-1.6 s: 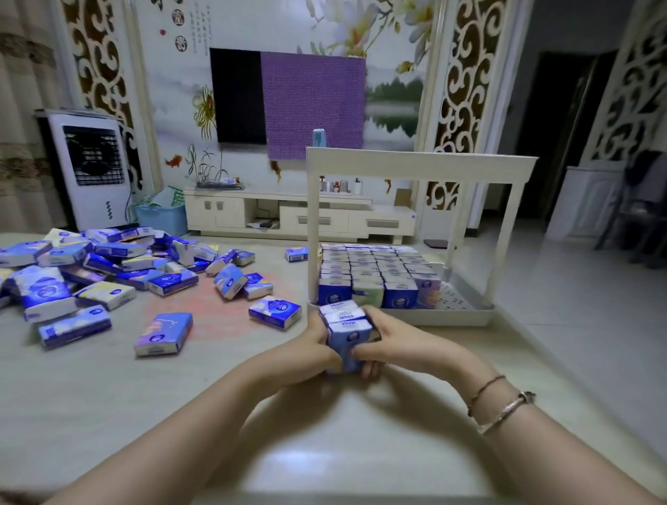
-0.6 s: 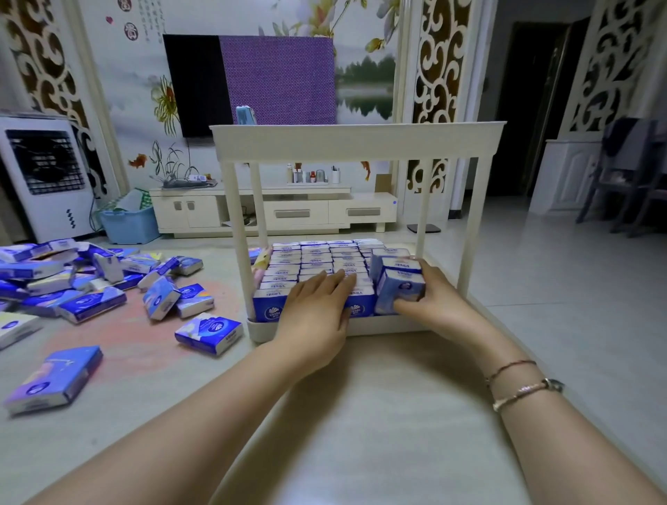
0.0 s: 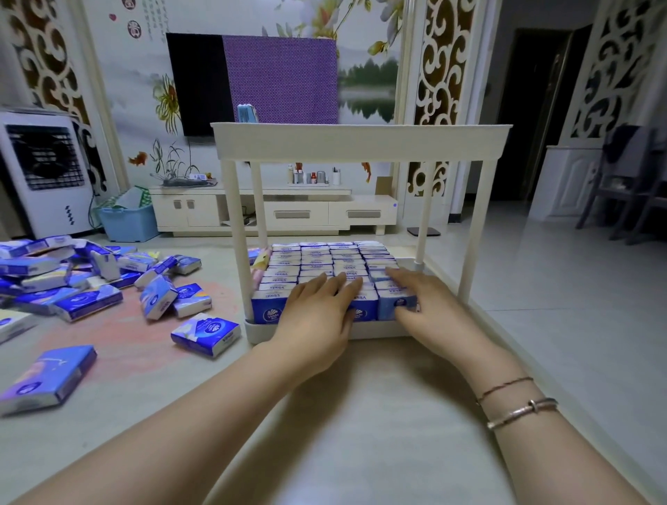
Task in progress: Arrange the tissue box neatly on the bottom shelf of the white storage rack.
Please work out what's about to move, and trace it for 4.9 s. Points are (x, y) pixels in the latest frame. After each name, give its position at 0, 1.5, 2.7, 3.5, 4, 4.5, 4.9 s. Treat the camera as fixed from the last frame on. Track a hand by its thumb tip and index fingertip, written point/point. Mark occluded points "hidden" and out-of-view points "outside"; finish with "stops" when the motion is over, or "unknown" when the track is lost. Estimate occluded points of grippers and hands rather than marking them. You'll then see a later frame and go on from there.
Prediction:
light blue and pink tissue pack: (47, 379) (47, 379) (47, 379) (47, 379) (62, 359) (79, 336) (57, 352)
dark blue tissue pack: (205, 333) (205, 333) (205, 333) (205, 333) (185, 334) (162, 319) (111, 331)
left hand: (356, 302)/(361, 268) (372, 303)/(379, 278) (349, 246)/(353, 235) (301, 261)/(317, 250) (111, 363)/(63, 323) (120, 335)/(101, 304) (107, 339)/(95, 288)
right hand: (394, 301)/(384, 264) (422, 262)/(442, 255) (393, 254)/(396, 257) (363, 252)/(357, 248) (162, 341)/(176, 311) (138, 311)/(150, 299) (143, 290)/(106, 317)

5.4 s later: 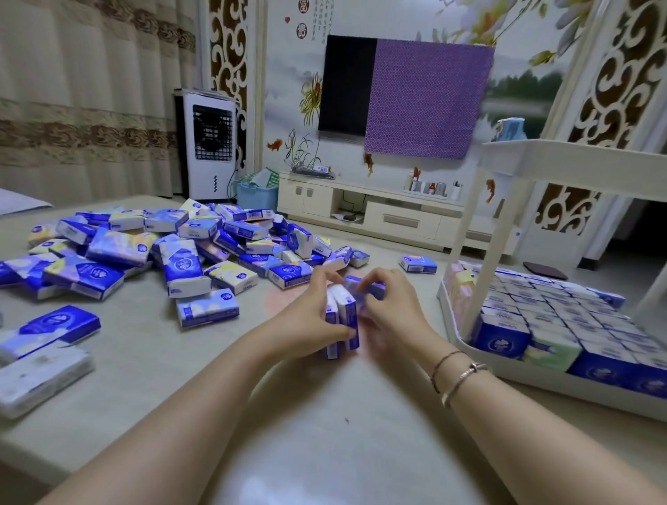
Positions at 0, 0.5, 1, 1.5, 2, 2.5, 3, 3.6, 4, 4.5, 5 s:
light blue and pink tissue pack: (330, 325) (464, 355) outside outside (627, 319) (626, 318) (634, 321) (621, 320) (648, 326) hidden hidden
dark blue tissue pack: (347, 317) (478, 343) outside outside (620, 311) (624, 310) (632, 313) (620, 310) (646, 313) hidden hidden
light blue tissue pack: (365, 288) (504, 313) outside outside (622, 303) (629, 303) (633, 305) (618, 304) (645, 307) hidden hidden
left hand: (355, 327)/(345, 280) (504, 370)/(476, 296) outside (637, 281)/(617, 293) (594, 305)/(579, 287) (596, 305)/(581, 287) (595, 306)/(581, 287) (595, 307)/(582, 287) (623, 299)/(606, 281) (443, 305)/(460, 304) (278, 288)/(280, 265)
right hand: (364, 298)/(357, 291) (499, 261)/(491, 311) outside (655, 307)/outside (611, 319)/(636, 306) (599, 327)/(635, 319) (614, 325)/(647, 314) (618, 332)/(620, 328) (657, 324)/(648, 332) (547, 304)/(522, 314) (363, 299)/(373, 276)

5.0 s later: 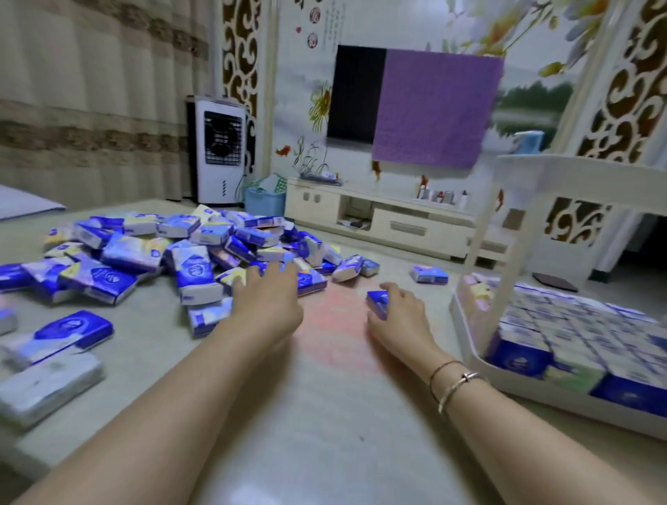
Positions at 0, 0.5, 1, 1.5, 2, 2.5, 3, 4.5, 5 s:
blue and orange tissue pack: (378, 303) (306, 273) (304, 283) (430, 300) (662, 332) outside outside hidden hidden
pale blue and white tissue pack: (208, 317) (248, 310) (269, 287) (395, 301) (630, 329) outside outside hidden hidden
dark blue tissue pack: (310, 281) (310, 281) (306, 298) (440, 295) (659, 326) outside (665, 339) hidden hidden
left hand: (288, 299)/(290, 274) (230, 317)/(231, 295) (282, 294)/(257, 277) (429, 316)/(403, 276) outside (605, 320)/(575, 299) (594, 329)/(573, 309) (611, 323)/(604, 328) (282, 314)/(303, 297)
right hand: (373, 310)/(383, 287) (300, 287)/(307, 258) (294, 299)/(307, 272) (443, 288)/(420, 287) (657, 349)/(643, 320) outside outside outside (398, 325)/(394, 301)

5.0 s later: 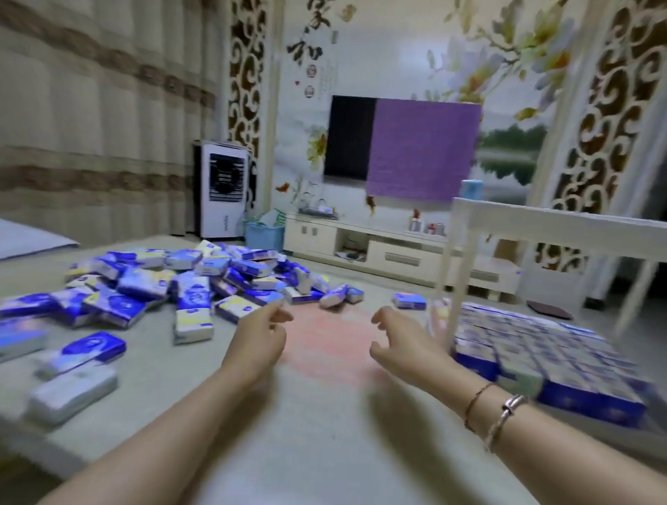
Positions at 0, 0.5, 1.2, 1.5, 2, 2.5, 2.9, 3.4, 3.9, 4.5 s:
blue and yellow tissue pack: hidden hidden (314, 339) (363, 321) (323, 333) (333, 346) (302, 326) (336, 345) (548, 378) outside
purple-blue tissue pack: (333, 296) (339, 309) (350, 335) (379, 364) (374, 363) (348, 327) (312, 319) (349, 335) (568, 373) outside
blue and white tissue pack: hidden hidden hidden (321, 354) (321, 354) (321, 354) (311, 355) (360, 324) (653, 385) outside
left hand: (273, 333)/(292, 318) (296, 298)/(282, 277) (293, 351)/(293, 336) (349, 357)/(340, 301) (331, 350)/(320, 314) (344, 329)/(353, 321) (324, 329)/(311, 304) (366, 353)/(342, 324) (581, 410)/(539, 335) (616, 400)/(594, 351)
right hand: (373, 342)/(372, 322) (299, 284)/(313, 266) (345, 348)/(333, 318) (372, 318)/(372, 335) (361, 375)/(368, 343) (367, 358)/(342, 315) (321, 355)/(332, 334) (370, 327)/(373, 311) (548, 372)/(550, 350) (655, 387)/outside

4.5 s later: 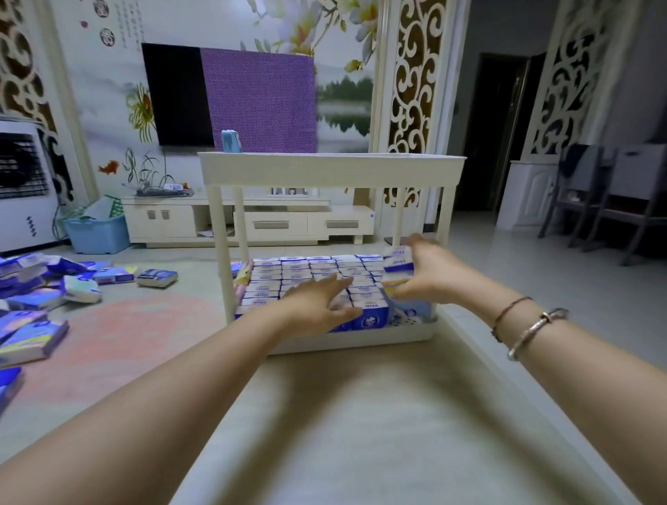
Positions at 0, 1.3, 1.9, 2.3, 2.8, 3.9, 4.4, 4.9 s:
blue and yellow tissue pack: (401, 286) (400, 311) stops
two-tone blue tissue pack: (6, 387) (6, 387) (6, 387) (6, 387) outside (137, 346) (296, 280) (330, 261)
pastel blue and yellow tissue pack: (33, 340) (33, 340) (33, 340) (33, 340) (38, 340) (205, 351) (375, 261) hidden
left hand: (360, 310)/(353, 274) (281, 312)/(282, 285) (150, 326)/(191, 319) outside outside (154, 361)/(146, 322) (309, 290)/(294, 265) (342, 265)/(324, 251)
right hand: (382, 291)/(398, 252) (370, 277)/(382, 269) (228, 318)/(227, 329) (57, 370)/(44, 353) (6, 356)/(22, 336) (188, 330)/(194, 318) (386, 255)/(383, 234) (396, 257)/(409, 237)

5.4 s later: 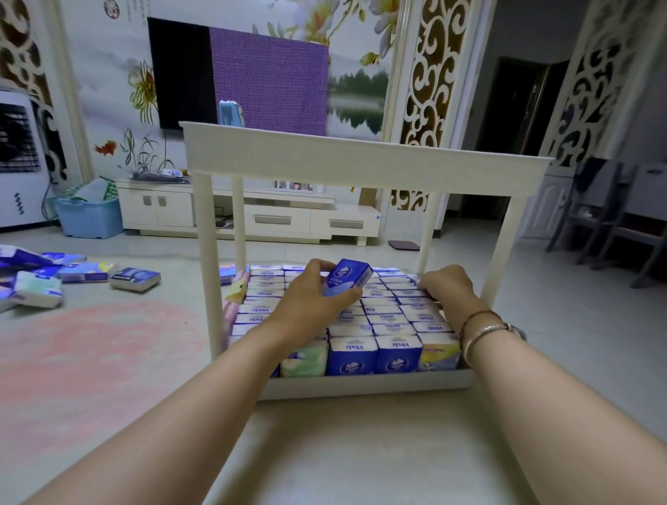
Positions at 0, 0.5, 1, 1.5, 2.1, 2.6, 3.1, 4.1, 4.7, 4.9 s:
two-tone blue tissue pack: (347, 278) (350, 283) (361, 284) hidden hidden hidden hidden hidden hidden hidden
yellow tissue pack: outside outside outside outside outside outside outside (194, 296) (467, 279) hidden
yellow and blue tissue pack: outside outside outside outside outside outside outside (102, 324) (382, 297) (382, 292)
left hand: (362, 284)/(340, 264) (365, 291)/(343, 267) (381, 304)/(358, 267) (387, 321)/(391, 302) (385, 318)/(392, 305) (133, 373)/(180, 367) outside (124, 320)/(143, 302) (393, 304)/(372, 272) (389, 298)/(369, 275)
right hand: (420, 279)/(426, 283) (411, 279)/(420, 287) (356, 279)/(364, 279) (424, 292)/(431, 287) (422, 285)/(421, 296) (238, 326)/(232, 341) outside (223, 328)/(231, 268) (471, 305)/(463, 286) (449, 314)/(447, 309)

